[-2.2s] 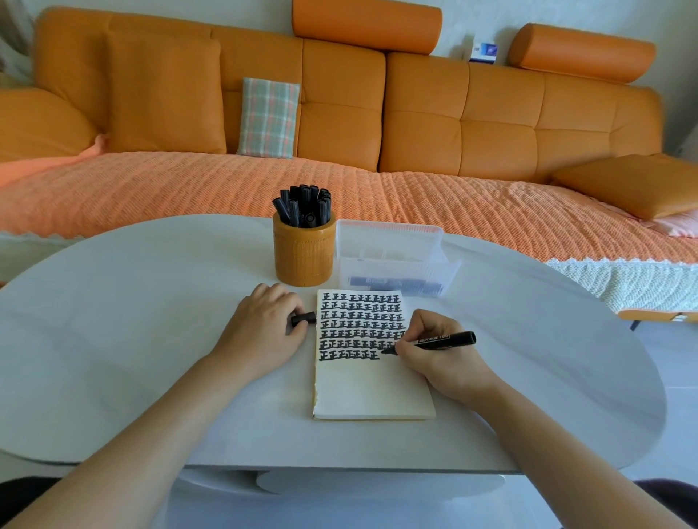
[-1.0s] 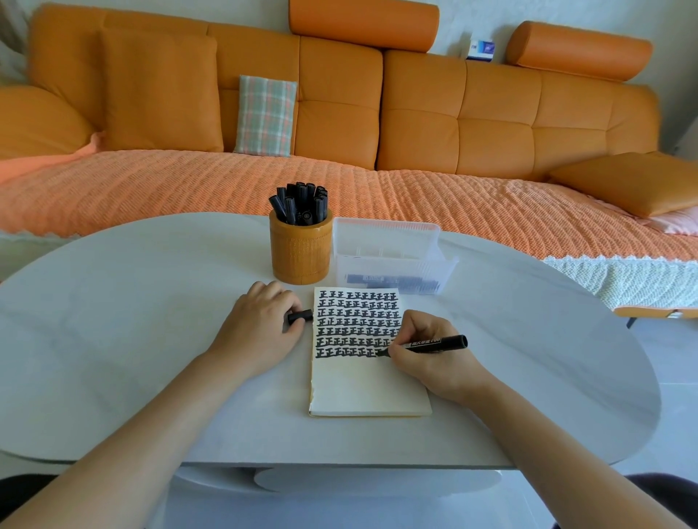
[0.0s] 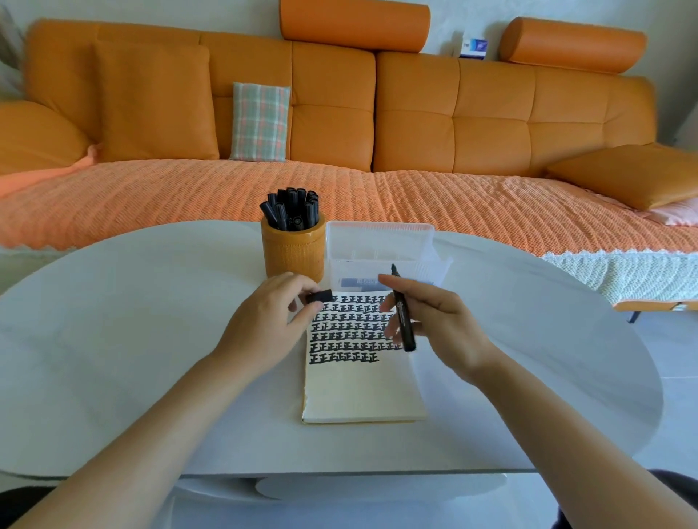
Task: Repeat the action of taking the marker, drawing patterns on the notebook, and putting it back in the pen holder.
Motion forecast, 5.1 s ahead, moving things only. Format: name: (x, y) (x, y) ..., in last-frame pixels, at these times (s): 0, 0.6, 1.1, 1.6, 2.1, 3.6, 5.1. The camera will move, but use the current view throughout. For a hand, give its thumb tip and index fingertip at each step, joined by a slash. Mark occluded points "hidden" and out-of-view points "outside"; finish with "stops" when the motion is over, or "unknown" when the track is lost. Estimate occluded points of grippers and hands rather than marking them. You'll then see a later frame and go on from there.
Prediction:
black marker: (402, 311) (392, 313) (370, 320) (376, 324) (351, 208) (302, 199) hidden
black marker cap: (318, 297) (339, 306) (348, 318) (347, 242) (347, 169) hidden hidden
left hand: (318, 304)/(318, 295) (337, 312)/(340, 299) (354, 320)/(354, 322) (300, 268)/(294, 252) (294, 243)/(267, 212) (309, 208)/(289, 167) (355, 279)/(368, 250)
right hand: (411, 303)/(381, 287) (397, 312)/(379, 303) (385, 325)/(366, 321) (353, 321)/(397, 332) (348, 181)/(330, 186) (301, 197)/(301, 182) (368, 273)/(372, 276)

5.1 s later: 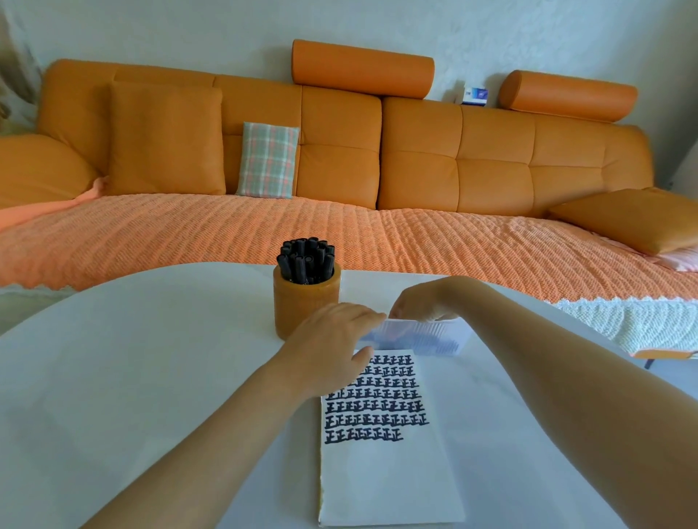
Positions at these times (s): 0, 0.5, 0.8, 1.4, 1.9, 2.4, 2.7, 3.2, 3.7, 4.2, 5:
black marker: hidden (407, 295) (415, 351) (431, 339) (412, 383) (408, 381) (409, 386) (421, 393) (447, 397) (464, 420) (462, 431)
black marker cap: hidden hidden hidden (422, 320) (398, 382) (395, 380) (397, 386) (391, 386) (310, 388) stops
left hand: (376, 340)/(389, 308) (380, 315)/(385, 276) (379, 344)/(387, 330) (412, 368)/(395, 372) (406, 389)/(402, 380) (400, 381)/(403, 377) (409, 389)/(404, 383) (392, 391)/(390, 383) (310, 395)/(302, 394) stops
right hand: (386, 329)/(388, 329) (410, 281)/(408, 303) (428, 357)/(405, 342) (438, 343)/(421, 347) (415, 382)/(424, 396) (410, 380)/(414, 393) (417, 385)/(417, 396) (420, 398)/(409, 371) (434, 405)/(408, 374) (418, 425)/(433, 432) (419, 431)/(438, 438)

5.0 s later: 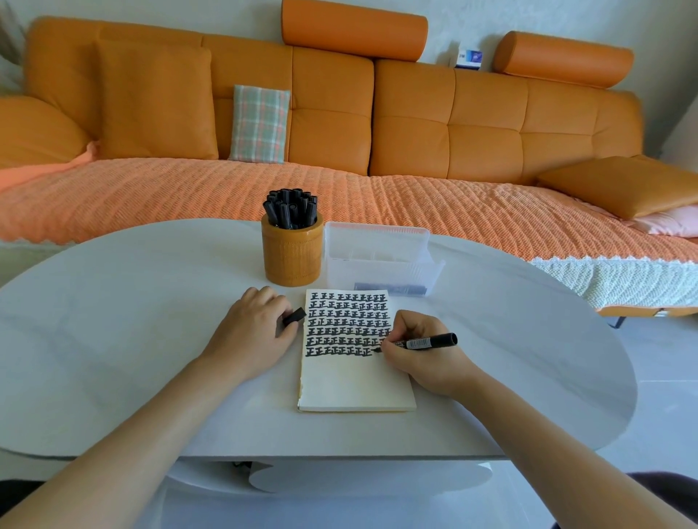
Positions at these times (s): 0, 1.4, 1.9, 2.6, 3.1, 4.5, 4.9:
black marker: (419, 344) (419, 305) (384, 306) (372, 313) (367, 321) (300, 202) hidden
black marker cap: (293, 316) (315, 294) (331, 299) (337, 308) (347, 321) hidden hidden
left hand: (295, 321)/(286, 320) (312, 302)/(312, 293) (327, 307)/(328, 294) (331, 315)/(333, 303) (356, 318)/(351, 333) (290, 244)/(267, 210) (290, 247)/(265, 214)
right hand: (383, 346)/(398, 350) (408, 308)/(386, 291) (388, 308)/(375, 298) (381, 316)/(367, 305) (355, 331)/(378, 330) (302, 193)/(301, 172) (318, 207)/(311, 187)

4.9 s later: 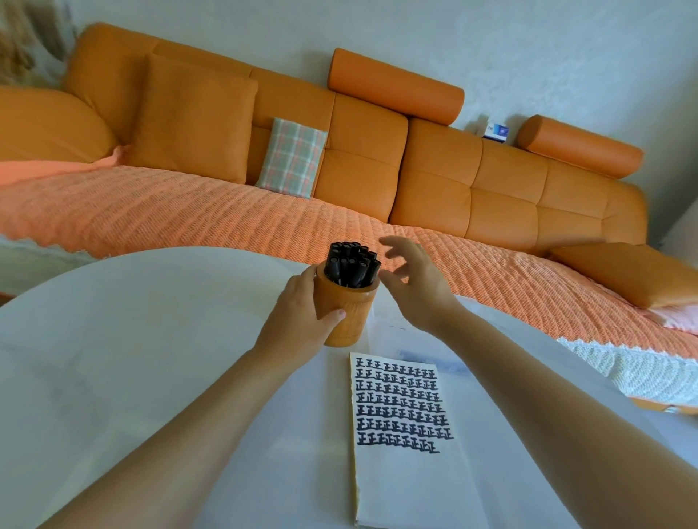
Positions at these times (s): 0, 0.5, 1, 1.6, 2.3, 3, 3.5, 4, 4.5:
black marker: (433, 361) (433, 361) (430, 312) (457, 349) (455, 386) (436, 392) (436, 391) (455, 406) (513, 424)
black marker cap: hidden hidden hidden (428, 378) (427, 380) (423, 389) (424, 388) (409, 387) (342, 385)
left hand: (345, 305)/(321, 265) (404, 346)/(424, 310) (401, 350)/(414, 305) (429, 368)/(434, 361) (428, 389)/(430, 380) (434, 395)/(428, 390) (434, 399)/(432, 389) (415, 388)/(421, 371) (347, 390)/(342, 385)
right hand: (383, 268)/(378, 245) (411, 321)/(415, 327) (430, 303)/(429, 321) (471, 329)/(462, 324) (454, 388)/(447, 383) (437, 390)/(435, 397) (438, 388)/(439, 397) (456, 401)/(440, 377) (474, 420)/(469, 407)

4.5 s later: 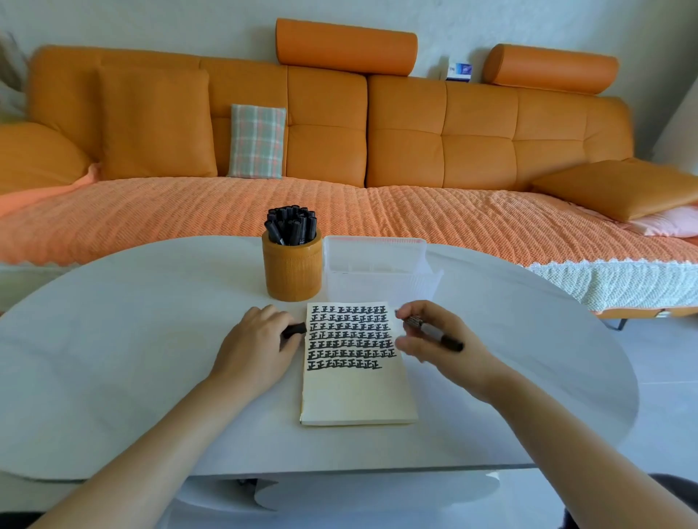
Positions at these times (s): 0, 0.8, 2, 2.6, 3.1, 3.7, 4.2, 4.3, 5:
black marker: (432, 332) (425, 353) (430, 356) (431, 331) (393, 308) (379, 323) (376, 337) (381, 337) (353, 241)
black marker cap: (294, 329) (301, 327) (302, 328) (301, 319) (326, 308) (340, 321) (359, 342) hidden hidden
left hand: (298, 332)/(295, 329) (306, 329)/(301, 329) (305, 329)/(301, 328) (307, 320)/(304, 318) (328, 315)/(326, 297) (344, 328)/(343, 317) (366, 323)/(352, 353) (366, 320)/(350, 353) (274, 222)/(268, 197)
right hand: (400, 334)/(394, 325) (390, 355)/(405, 360) (396, 363)/(408, 366) (401, 334)/(398, 329) (396, 311)/(393, 301) (382, 324)/(368, 316) (350, 348)/(394, 346) (355, 338)/(406, 343) (351, 218)/(339, 210)

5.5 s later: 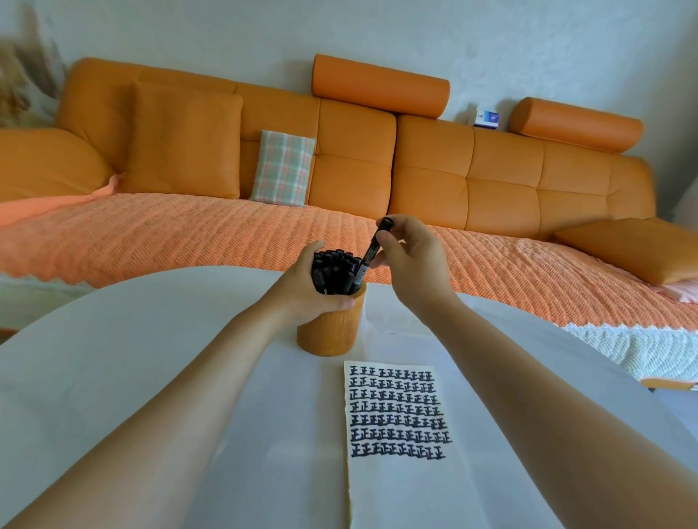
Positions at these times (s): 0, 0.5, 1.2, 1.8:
black marker: (371, 253) (355, 262) (353, 271) hidden
left hand: (356, 299)/(326, 239) (360, 297)/(332, 247) (355, 298)/(331, 248) (326, 251)/(327, 240)
right hand: (385, 234)/(379, 225) (359, 244)/(360, 229) (352, 264)/(355, 255) (354, 270)/(356, 244)

